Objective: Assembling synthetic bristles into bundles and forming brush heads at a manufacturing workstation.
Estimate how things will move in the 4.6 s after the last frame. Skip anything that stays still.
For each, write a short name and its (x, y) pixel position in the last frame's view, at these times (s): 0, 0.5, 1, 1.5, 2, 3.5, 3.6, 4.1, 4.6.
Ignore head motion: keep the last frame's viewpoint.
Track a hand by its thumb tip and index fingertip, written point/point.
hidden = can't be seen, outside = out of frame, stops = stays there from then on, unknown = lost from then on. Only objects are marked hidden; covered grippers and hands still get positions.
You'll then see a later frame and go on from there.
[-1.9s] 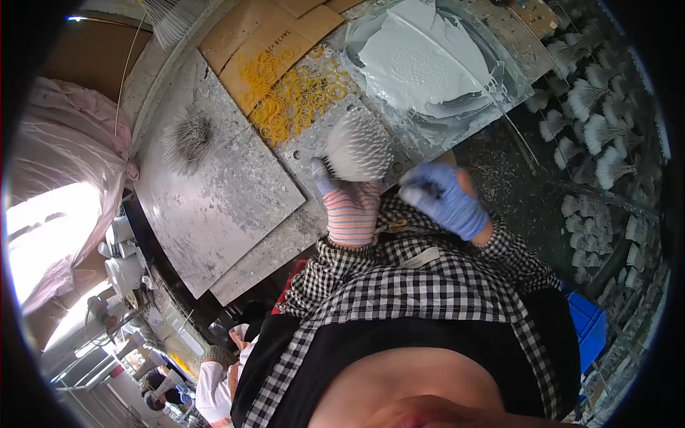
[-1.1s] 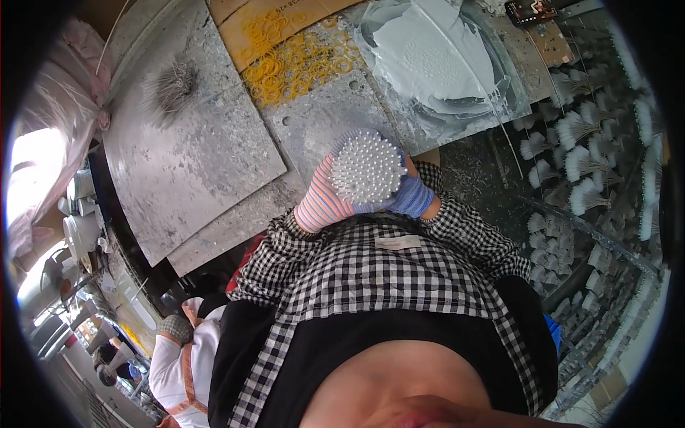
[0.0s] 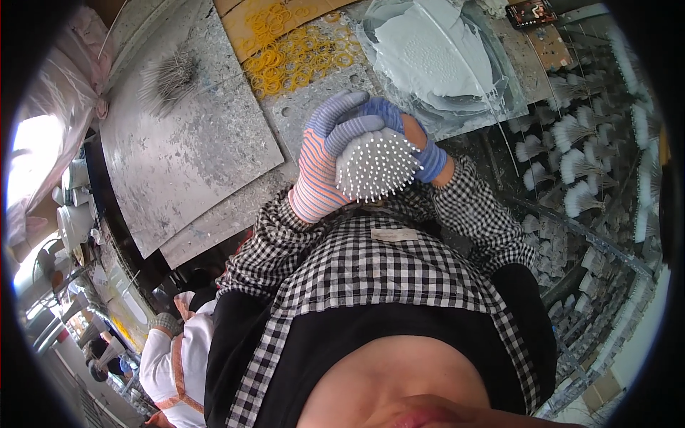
banded bundle of white-tipped wire brushes: (377, 164) (384, 162) (378, 161) (362, 134) (366, 64) (405, 35) (373, 61) (371, 75) (148, 67)
left hand: (387, 173)/(380, 121) (384, 166)/(397, 129) (376, 162)/(404, 158) (381, 127)/(374, 76) (398, 56)/(389, 32) (416, 48)/(386, 7) (327, 37)/(326, 29) (295, 91)/(328, 74) (135, 78)/(122, 85)
right hand: (369, 145)/(354, 107) (366, 119)/(347, 99) (361, 114)/(339, 88) (357, 94)/(327, 89) (399, 96)/(404, 75) (479, 79)/(479, 65) (522, 77)/(527, 56) outside outside

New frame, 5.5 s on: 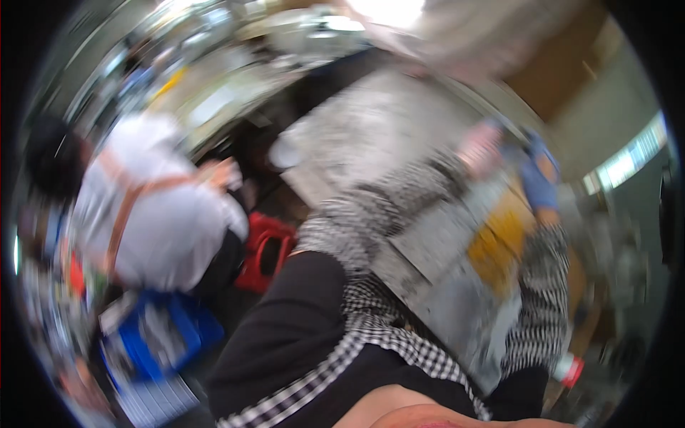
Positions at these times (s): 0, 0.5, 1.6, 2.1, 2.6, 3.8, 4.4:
banded bundle of white-tipped wire brushes: (497, 141) (549, 182) (546, 193) hidden hidden hidden hidden
loose bunch of thin wire brushes: hidden hidden (492, 173) (462, 193) (457, 231) (461, 206) (461, 264)
left hand: (503, 143)/(507, 138) (561, 191)/(567, 168) (474, 178)/(500, 184) (456, 190)/(465, 195) (452, 235)/(467, 236) (465, 202)/(466, 187) (463, 257)/(468, 245)
right hand: (527, 150)/(527, 133) (463, 327)/(472, 315) (482, 241)/(485, 231) (481, 237)/(482, 231) (475, 234)/(470, 232) (476, 239)/(481, 236) (493, 289)/(494, 279)

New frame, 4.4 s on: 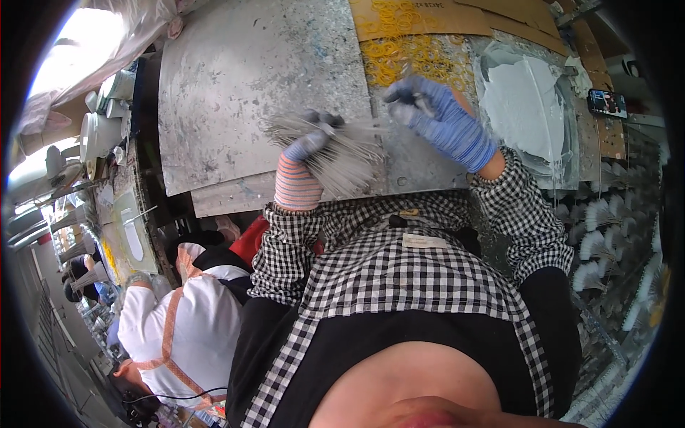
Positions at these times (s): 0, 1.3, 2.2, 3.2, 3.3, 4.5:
loose bunch of thin wire brushes: (326, 148) (355, 183) (368, 196) (378, 202) (375, 198) (369, 204)
left hand: (321, 137)/(315, 114) (338, 157)/(345, 144) (368, 179)/(379, 161) (393, 191)/(395, 167) (390, 188)/(393, 165) (376, 177)/(385, 178)
right hand: (394, 113)/(388, 94) (429, 188)/(425, 183) (437, 181)/(433, 187) (410, 186)/(407, 195) (417, 182)/(410, 194) (414, 208)/(389, 209)

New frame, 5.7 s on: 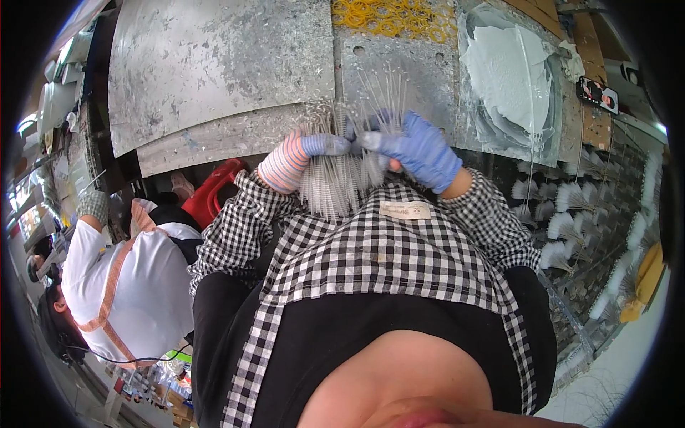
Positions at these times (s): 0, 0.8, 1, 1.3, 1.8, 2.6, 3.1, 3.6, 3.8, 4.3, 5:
loose bunch of thin wire brushes: (333, 166) (312, 148) (302, 134) (310, 134) (313, 127) (338, 143) (276, 102) (330, 142) (337, 166) (368, 160) (336, 30)
left hand: (340, 144)/(351, 135) (308, 108)/(332, 112) (294, 97)/(303, 88) (302, 99)/(309, 81) (297, 95)/(306, 74) (351, 116)/(359, 103) (232, 85)/(255, 73) (338, 103)/(344, 91) (354, 148)/(360, 129) (395, 161)/(393, 128) (346, 39)/(318, 12)
right hand: (369, 131)/(370, 136) (356, 151)/(357, 140) (356, 168)/(353, 151) (354, 165)/(352, 142) (354, 154)/(357, 124) (380, 85)/(362, 67) (326, 130)/(323, 114) (374, 100)/(375, 99) (366, 151)/(368, 132) (385, 162)/(386, 153) (339, 111)/(297, 71)

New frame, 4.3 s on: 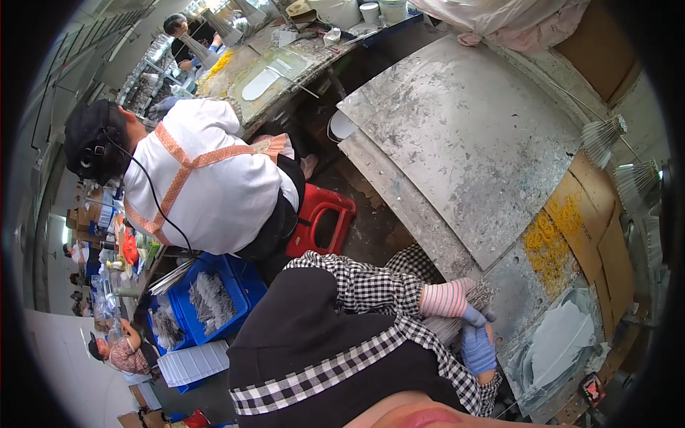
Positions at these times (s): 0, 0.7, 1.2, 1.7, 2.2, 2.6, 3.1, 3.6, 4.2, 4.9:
loose bunch of thin wire brushes: (460, 312) (522, 240) (509, 191) (492, 219) (482, 212) (458, 224) (444, 224) (513, 293) (520, 281) (493, 307)
left hand: (479, 327)/(490, 311) (522, 251)/(529, 226) (510, 209)/(508, 188) (512, 231)/(517, 204) (497, 222)/(499, 208) (469, 221)/(467, 207) (463, 222)/(462, 205) (511, 306)/(528, 287) (523, 305)/(538, 288) (476, 310)/(519, 289)
right hand: (465, 322)/(465, 318) (470, 272)/(483, 232) (524, 195)/(529, 153) (464, 213)/(461, 169) (525, 174)/(523, 163) (560, 143)/(561, 135) (517, 194)/(520, 189) (545, 309)/(574, 277) (487, 309)/(548, 286) (484, 308)/(516, 291)

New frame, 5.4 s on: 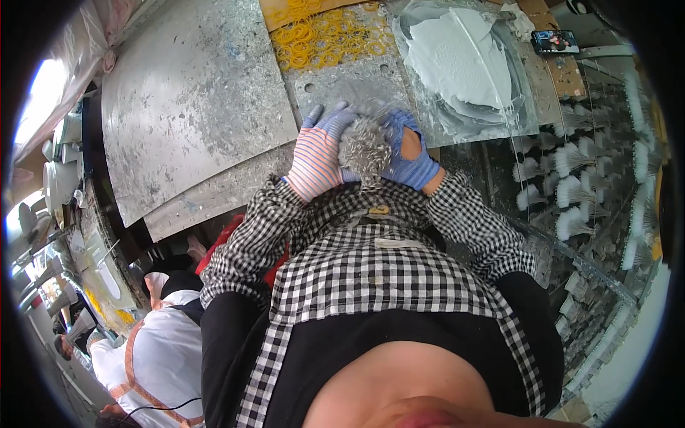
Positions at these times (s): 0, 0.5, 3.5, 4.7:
loose bunch of thin wire brushes: (364, 148) (365, 177) (392, 199) (360, 122)
left hand: (370, 177)/(360, 112) (367, 208)/(363, 192) (420, 223)/(428, 167) (446, 96)/(447, 89)
right hand: (365, 161)/(365, 113) (370, 213)/(357, 186) (378, 221)/(352, 164) (284, 171)/(260, 131)

